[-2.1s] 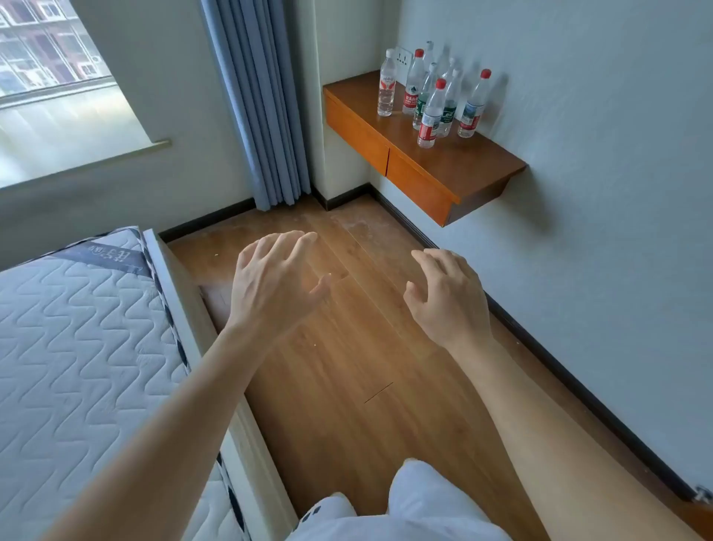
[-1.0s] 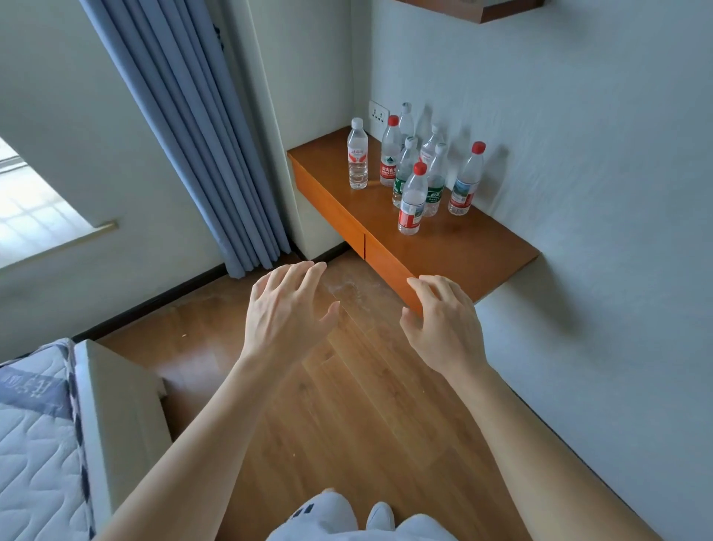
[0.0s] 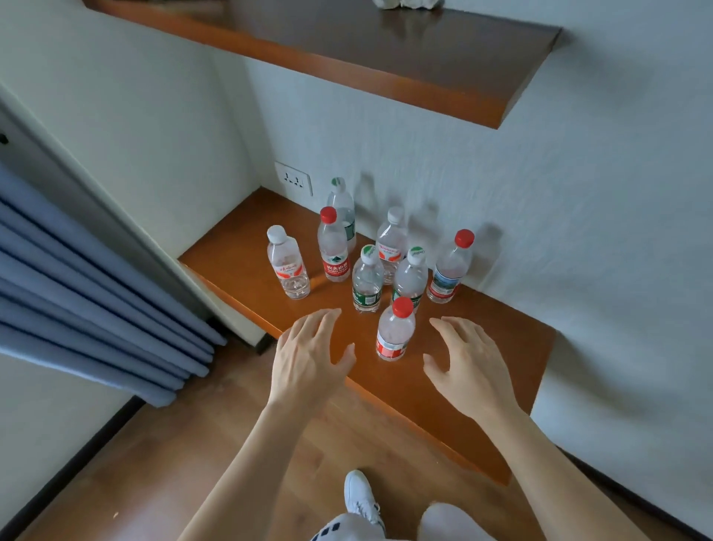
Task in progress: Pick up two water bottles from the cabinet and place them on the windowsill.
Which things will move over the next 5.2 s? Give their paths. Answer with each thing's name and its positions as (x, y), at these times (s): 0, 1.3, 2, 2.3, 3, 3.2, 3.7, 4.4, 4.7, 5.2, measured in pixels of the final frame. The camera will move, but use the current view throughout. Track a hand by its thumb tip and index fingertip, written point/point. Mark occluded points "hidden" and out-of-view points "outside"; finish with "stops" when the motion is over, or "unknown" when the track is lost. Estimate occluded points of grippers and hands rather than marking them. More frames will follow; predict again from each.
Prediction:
green-label water bottle with white and green cap: (368, 281) (362, 281) (324, 296) (251, 348) outside outside outside outside outside outside
red-capped water bottle with picture label: (396, 329) (428, 308) (428, 276) (372, 299) (120, 500) (3, 539) outside outside outside outside
left hand: (354, 340)/(338, 308) (388, 286)/(357, 262) (364, 303)/(324, 269) (294, 346)/(249, 324) outside outside outside outside outside outside
right hand: (423, 361)/(434, 327) (399, 321)/(429, 290) (389, 294)/(425, 243) (338, 327)/(360, 262) outside/(91, 498) outside outside outside outside outside

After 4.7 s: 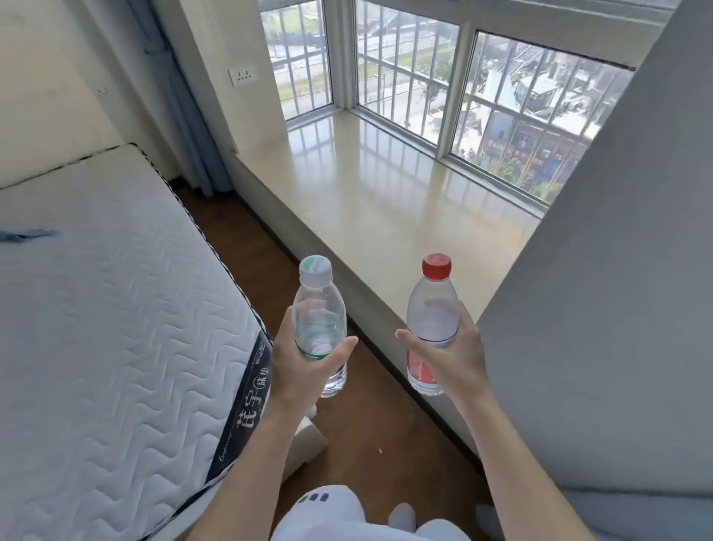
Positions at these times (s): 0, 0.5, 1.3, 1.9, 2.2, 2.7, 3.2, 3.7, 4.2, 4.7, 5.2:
green-label water bottle with white and green cap: (320, 327) (280, 242) (209, 128) (188, 77) (193, 59) (221, 43) (268, 57) (288, 90) (311, 119) (314, 130) (318, 138)
red-capped water bottle with picture label: (432, 325) (364, 236) (274, 142) (238, 88) (238, 76) (262, 63) (293, 66) (309, 103) (324, 127) (332, 135) (336, 146)
left hand: (354, 340)/(323, 308) (307, 248)/(273, 236) (233, 139)/(211, 132) (209, 89)/(187, 84) (211, 71)/(190, 64) (232, 52)/(226, 46) (273, 64)/(274, 57) (292, 100)/(294, 91) (313, 125)/(316, 121) (315, 135)/(317, 131) (313, 145)/(318, 140)
right hand: (397, 333)/(425, 305) (340, 246)/(358, 227) (257, 144)/(271, 140) (224, 89)/(232, 83) (224, 73)/(235, 74) (248, 65)/(261, 63) (283, 72)/(297, 71) (301, 109)/(313, 109) (315, 128)/(329, 135) (322, 139)/(336, 141) (323, 153)/(333, 153)

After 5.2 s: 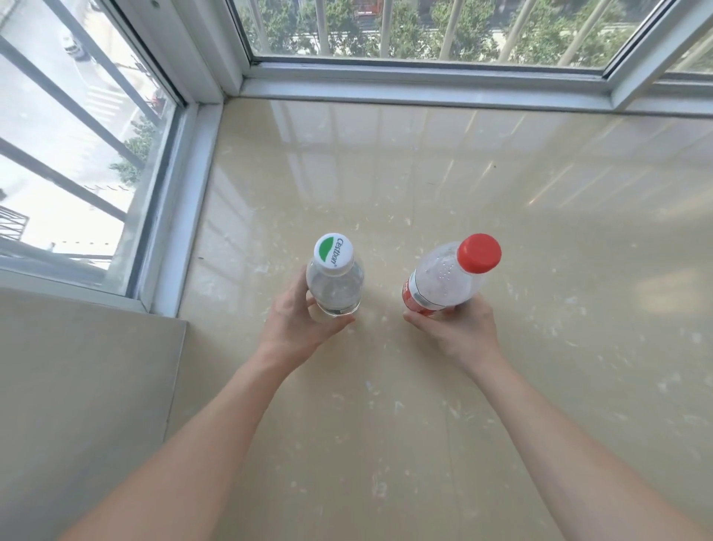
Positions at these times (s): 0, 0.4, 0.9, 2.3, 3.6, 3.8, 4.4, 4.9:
left hand: (352, 320)/(324, 277) (302, 338)/(266, 276) unknown
right hand: (407, 319)/(425, 289) (490, 363)/(487, 287) unknown

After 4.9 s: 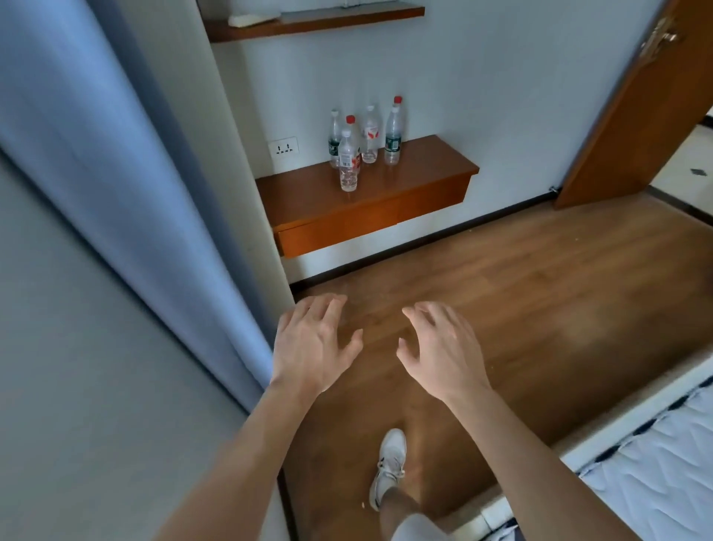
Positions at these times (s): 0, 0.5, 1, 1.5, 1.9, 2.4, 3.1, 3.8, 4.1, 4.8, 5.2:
white-capped water bottle with red and white label: (348, 162) (348, 162) (348, 162) (348, 162) (348, 162) (346, 161) (335, 145) (316, 112) (302, 122) (352, 170) (411, 208)
red-capped water bottle with red label: (354, 141) (354, 141) (354, 141) (354, 141) (354, 141) (352, 140) (354, 127) (346, 105) (326, 109) (344, 142) (375, 179)
left hand: (356, 330)/(340, 301) (383, 203)/(369, 190) (383, 168)/(371, 157) (359, 147)/(348, 139) (350, 159)/(334, 154) (363, 166)/(343, 153) (348, 142)/(331, 141) (330, 103)/(312, 108) (316, 115)/(300, 118) (354, 159)/(344, 168) (400, 194)/(402, 209)
right hand: (404, 344)/(410, 316) (407, 220)/(413, 203) (414, 182)/(417, 170) (393, 142)/(396, 133) (377, 146)/(377, 140) (351, 150)/(353, 144) (347, 139)/(351, 127) (337, 113)/(335, 106) (321, 126)/(315, 109) (352, 158)/(327, 154) (391, 194)/(361, 198)

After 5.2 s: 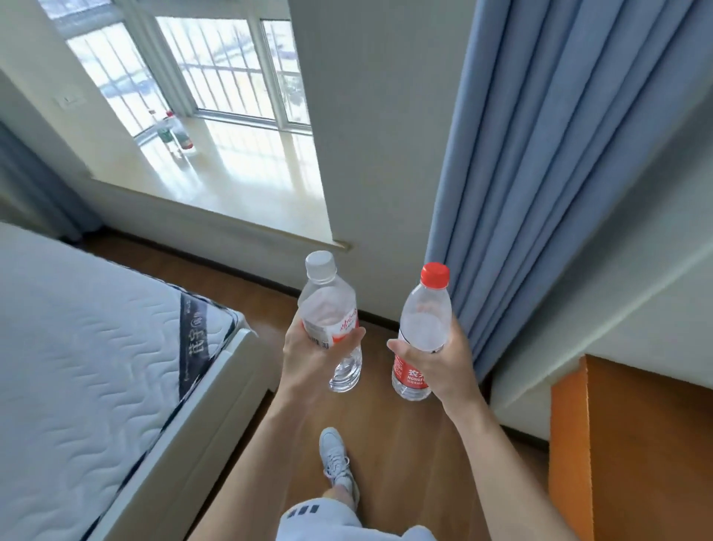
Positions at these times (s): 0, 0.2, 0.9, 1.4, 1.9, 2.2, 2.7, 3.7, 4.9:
white-capped water bottle with red and white label: (331, 321) (282, 306) (179, 202) (157, 173) (125, 127) (109, 133) (41, 120) outside (114, 104)
red-capped water bottle with red label: (422, 332) (365, 306) (239, 195) (205, 157) (167, 113) (148, 119) (76, 109) (23, 78) (116, 83)
left hand: (364, 335)/(338, 308) (318, 311)/(288, 292) (208, 209)/(181, 195) (181, 176)/(153, 168) (146, 128)/(119, 127) (131, 137)/(103, 130) (64, 123)/(37, 118) (18, 103)/outside (120, 112)/(122, 110)
right hand: (389, 346)/(414, 309) (337, 326)/(362, 291) (231, 222)/(246, 196) (197, 179)/(212, 167) (161, 133)/(166, 125) (144, 139)/(148, 133) (76, 128)/(79, 121) (21, 91)/(31, 89) (130, 113)/(142, 108)

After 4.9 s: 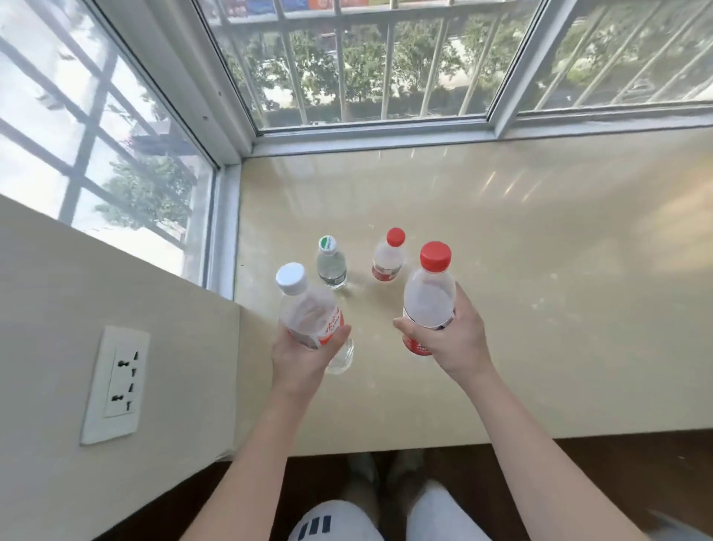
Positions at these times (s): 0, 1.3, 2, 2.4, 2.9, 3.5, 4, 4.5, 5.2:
white-capped water bottle with red and white label: (315, 319) (331, 312) (339, 316) (339, 316) (339, 316) hidden hidden hidden hidden
red-capped water bottle with red label: (429, 299) (386, 299) (393, 312) (393, 312) (393, 312) (393, 312) hidden hidden hidden
left hand: (347, 332)/(318, 307) (351, 333)/(331, 308) (322, 346)/(298, 306) (371, 295)/(341, 229) (541, 224)/(519, 122) outside outside outside outside
right hand: (396, 327)/(420, 291) (375, 321)/(390, 304) (423, 347)/(427, 308) (462, 307)/(466, 265) (596, 238)/(625, 171) outside outside outside outside

